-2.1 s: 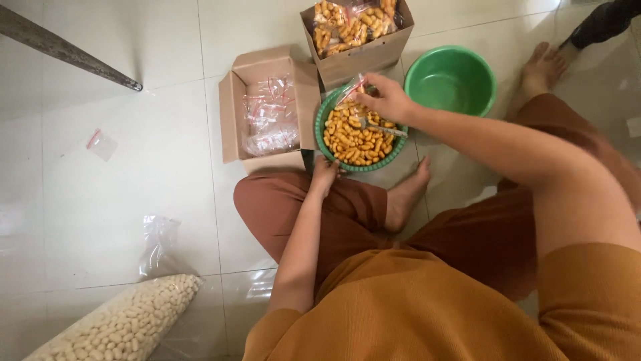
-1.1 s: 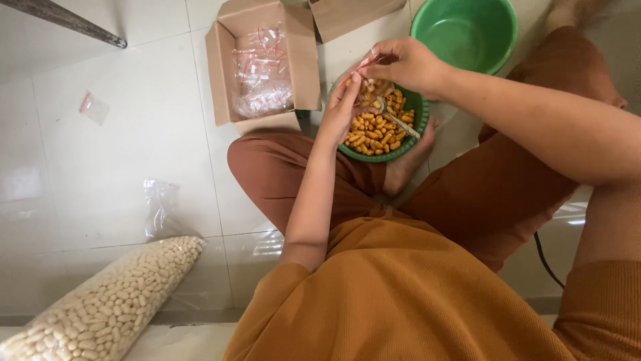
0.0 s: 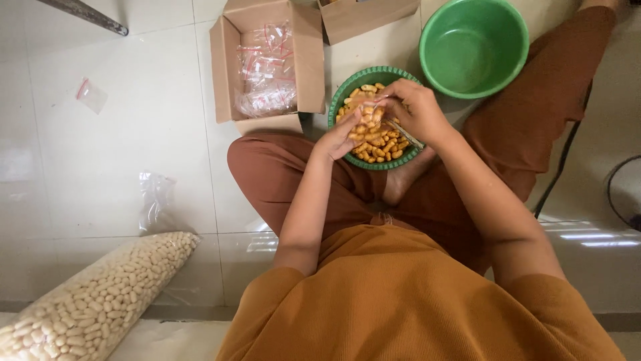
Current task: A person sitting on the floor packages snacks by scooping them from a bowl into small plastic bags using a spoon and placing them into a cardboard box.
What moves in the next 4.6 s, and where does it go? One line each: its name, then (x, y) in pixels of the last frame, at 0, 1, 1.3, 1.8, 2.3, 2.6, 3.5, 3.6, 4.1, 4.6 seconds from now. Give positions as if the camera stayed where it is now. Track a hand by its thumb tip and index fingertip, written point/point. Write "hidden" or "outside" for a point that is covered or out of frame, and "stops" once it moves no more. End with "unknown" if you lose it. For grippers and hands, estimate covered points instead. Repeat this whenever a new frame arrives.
small clear zip bag of snacks: (369, 120) (370, 128) (372, 124) (356, 110) (357, 110) (347, 109) (351, 114) stops
metal spoon: (403, 132) (403, 132) (403, 132) (403, 132) (393, 109) (393, 104) (384, 105) (386, 102) (387, 101) (385, 84)
left hand: (366, 103)/(371, 107) (346, 117)/(384, 108) (368, 132)/(373, 110) (373, 112)/(355, 97) (375, 109)/(358, 93) (360, 101)/(344, 93) (364, 108)/(348, 101) (363, 108)/(348, 100) (367, 109)/(352, 98) (370, 114)/(348, 101)
right hand: (380, 101)/(380, 97) (372, 116)/(375, 113) (375, 121)/(380, 117) (399, 134)/(413, 116) (405, 142)/(410, 133) (404, 142)/(410, 130) (402, 140)/(409, 133) (405, 136)/(410, 129) (412, 128)/(418, 123) (403, 104)/(407, 102)

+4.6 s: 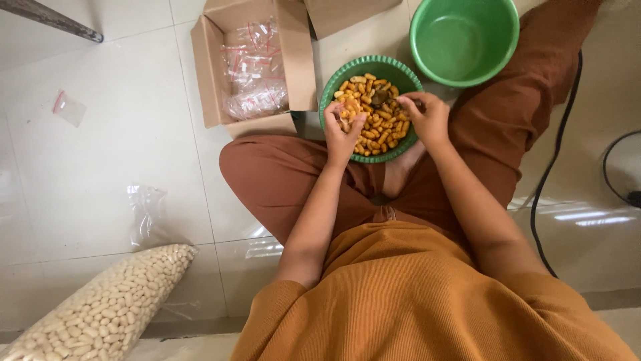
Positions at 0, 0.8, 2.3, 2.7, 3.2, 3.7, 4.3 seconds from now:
small clear zip bag of snacks: (349, 115) (344, 117) (357, 120) (356, 122) (354, 121) (357, 126) (361, 122)
metal spoon: (388, 97) (399, 97) (379, 115) (375, 111) (382, 99) (375, 113) (385, 109)
left hand: (366, 115)/(342, 103) (357, 113)/(341, 100) (373, 123)/(355, 103) (373, 121)/(354, 107) (373, 118)/(351, 107) (374, 121)/(354, 108) (378, 123)/(357, 107)
right hand: (399, 102)/(403, 99) (443, 87)/(420, 89) (401, 125)/(397, 118) (399, 120)/(397, 112) (416, 113)/(409, 102) (406, 120)/(402, 114) (408, 113)/(408, 109)

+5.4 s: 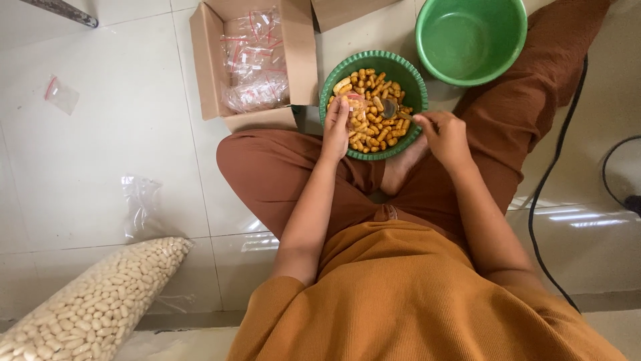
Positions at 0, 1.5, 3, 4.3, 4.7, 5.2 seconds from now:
small clear zip bag of snacks: (356, 111) (375, 127) stops
metal spoon: (400, 112) (391, 88) stops
left hand: (344, 99)/(353, 93) (374, 114)/(373, 104) (374, 114)/(377, 111) (379, 114)/(372, 97) (375, 114)/(376, 112) (376, 110)/(378, 106)
right hand: (418, 117)/(421, 113) (381, 113)/(382, 103) (385, 116)/(383, 109) (378, 120)/(387, 106) (381, 114)/(391, 97) (392, 107)/(394, 101)

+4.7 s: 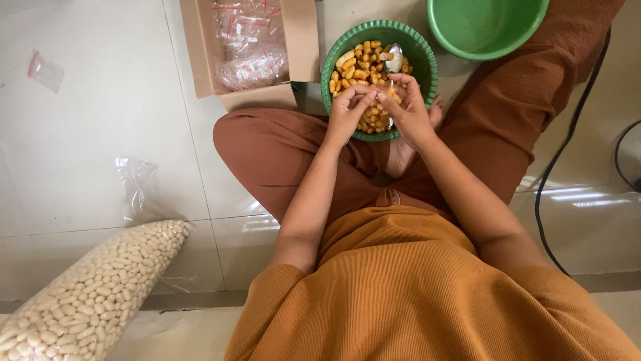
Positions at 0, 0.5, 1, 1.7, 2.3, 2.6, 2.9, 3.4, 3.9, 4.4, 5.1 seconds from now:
small clear zip bag of snacks: (377, 110) (378, 107) (377, 110) (372, 105) (379, 106) (378, 107) (378, 100) (354, 92) (352, 98) (361, 110) (365, 115)
left hand: (374, 94)/(376, 92) (375, 90)/(377, 86) (376, 91)/(379, 86) (364, 90)/(363, 77) (376, 96)/(377, 88) (372, 94)/(373, 89) (389, 112)/(382, 84) (369, 101)/(361, 72) (366, 109)/(361, 75) (371, 114)/(371, 90) (376, 113)/(386, 81)
right hand: (381, 94)/(391, 76) (392, 86)/(395, 80) (385, 89)/(385, 86) (387, 93)/(396, 68) (388, 90)/(397, 72) (386, 92)/(396, 74) (396, 82)/(397, 71) (394, 107)/(403, 104) (387, 104)/(404, 91) (395, 93)/(404, 87) (434, 92)/(422, 75)

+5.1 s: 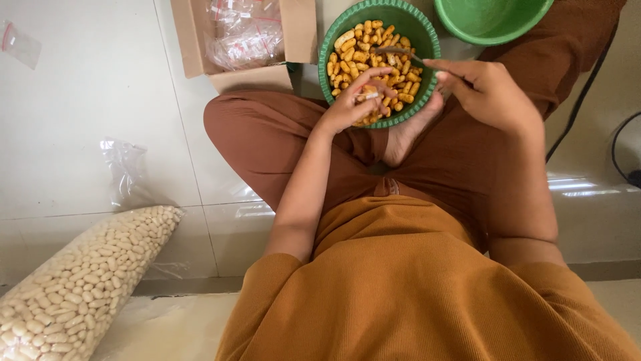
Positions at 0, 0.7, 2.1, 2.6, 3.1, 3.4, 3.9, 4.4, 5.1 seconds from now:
metal spoon: (404, 53) (395, 97) (405, 88) (400, 97) (399, 97) (409, 86) (414, 51) (389, 56) (389, 56)
left hand: (379, 102)/(391, 69) (387, 121)/(400, 82) (390, 116)/(399, 99) (391, 120)/(399, 99) (390, 121)/(401, 98) (391, 114)/(401, 97) (373, 99)/(393, 80) (380, 87)/(398, 77) (377, 85)/(378, 83)
right hand: (442, 80)/(430, 62) (447, 101)/(428, 90) (463, 96)/(447, 84) (449, 104)/(430, 89) (448, 102)/(432, 90) (451, 98)/(434, 83) (438, 74)/(441, 77) (402, 89)/(402, 78) (398, 93)/(402, 86)

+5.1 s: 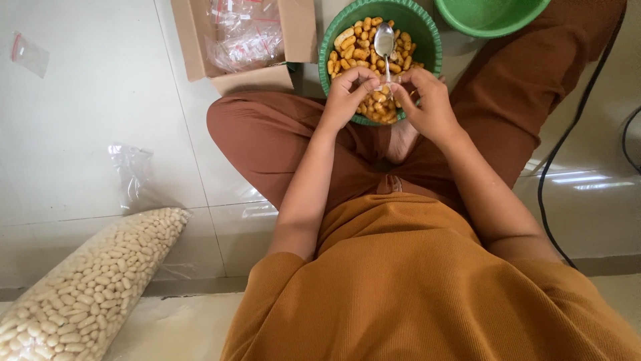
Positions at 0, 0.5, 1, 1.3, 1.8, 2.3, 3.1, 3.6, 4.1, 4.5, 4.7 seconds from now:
small clear zip bag of snacks: (380, 103) (385, 103) (389, 103) (397, 97) (400, 96) (390, 94) stops
left hand: (376, 82)/(377, 81) (383, 90)/(383, 90) (384, 87)/(383, 87) (387, 91)/(386, 88) (385, 94)/(383, 92) (383, 90)/(387, 79) (383, 92)/(385, 73) (381, 93)/(385, 73) (381, 92)/(385, 67) (381, 96)/(389, 69) (381, 87)/(384, 70)
right hand: (397, 90)/(401, 82) (400, 92)/(400, 85) (399, 90)/(398, 82) (407, 81)/(408, 77) (412, 79)/(412, 74) (398, 74)/(403, 74) (398, 87)/(394, 78) (392, 90)/(400, 74) (391, 90)/(394, 72) (391, 89)/(393, 84) (392, 84)/(393, 79)

